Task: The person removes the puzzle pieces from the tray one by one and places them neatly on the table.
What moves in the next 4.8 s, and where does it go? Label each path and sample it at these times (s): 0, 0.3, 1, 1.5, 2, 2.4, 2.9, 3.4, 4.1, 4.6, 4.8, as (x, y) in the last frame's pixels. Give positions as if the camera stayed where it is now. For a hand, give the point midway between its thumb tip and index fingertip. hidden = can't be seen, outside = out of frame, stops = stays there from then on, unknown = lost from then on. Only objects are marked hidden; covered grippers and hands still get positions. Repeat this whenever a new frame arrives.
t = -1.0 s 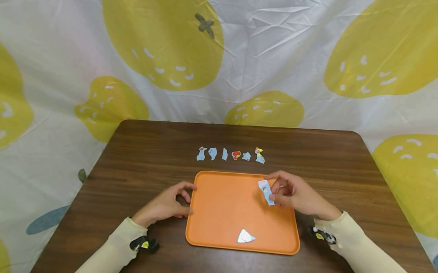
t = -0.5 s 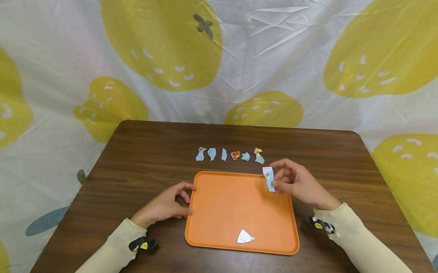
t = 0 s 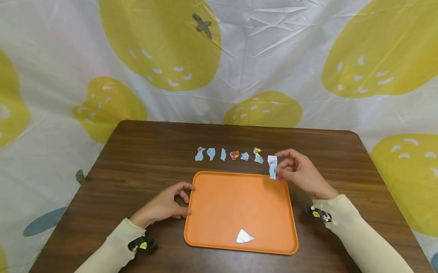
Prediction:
long blue and white puzzle piece: (272, 167) (275, 160) (272, 154) (269, 155) stops
right hand: (275, 162) (277, 155) (274, 149) (271, 151) (270, 151) (272, 151) (271, 150) (267, 156) (259, 169) (252, 188) (250, 200)

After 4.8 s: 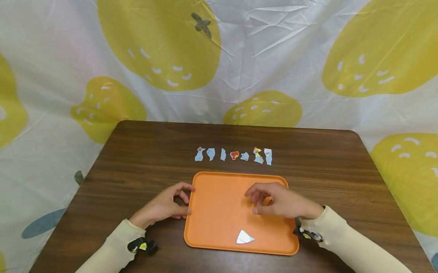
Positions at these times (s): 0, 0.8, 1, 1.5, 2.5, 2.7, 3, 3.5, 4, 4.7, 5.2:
triangular light blue puzzle piece: (244, 238) (244, 238) (244, 238) (243, 238) (246, 232) (247, 225) (251, 214) (260, 183) (271, 169) (280, 159) (280, 159)
right hand: (250, 201) (246, 225) (246, 227) (246, 230) (247, 224) (248, 218) (251, 206) (261, 179) (271, 166) (280, 156) (281, 157)

